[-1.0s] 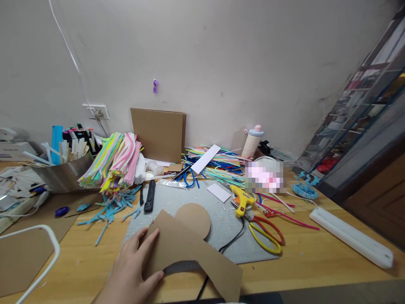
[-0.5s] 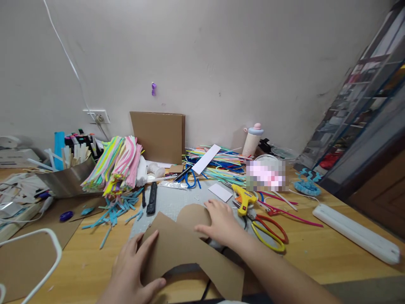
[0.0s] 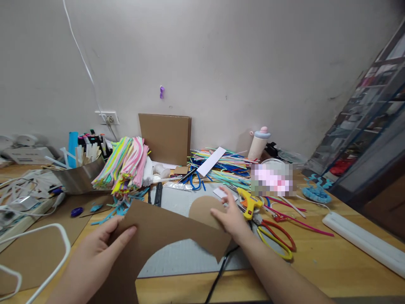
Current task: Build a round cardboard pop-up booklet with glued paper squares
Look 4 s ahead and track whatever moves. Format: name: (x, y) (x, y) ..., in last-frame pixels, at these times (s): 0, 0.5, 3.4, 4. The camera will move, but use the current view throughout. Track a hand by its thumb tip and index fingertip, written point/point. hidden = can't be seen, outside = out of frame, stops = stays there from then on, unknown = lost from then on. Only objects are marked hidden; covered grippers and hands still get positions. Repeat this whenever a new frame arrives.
brown cardboard sheet with curved cutout: (158, 232) (165, 222) (160, 230) (171, 207)
round cardboard booklet: (208, 214) (206, 211) (140, 210) (131, 179)
left hand: (137, 225)/(138, 215) (158, 205)/(152, 181) (137, 201)/(138, 195) (127, 192)/(123, 187)
right hand: (215, 207)/(223, 187) (220, 232)/(217, 215) (225, 193)/(223, 189) (241, 200)/(245, 196)

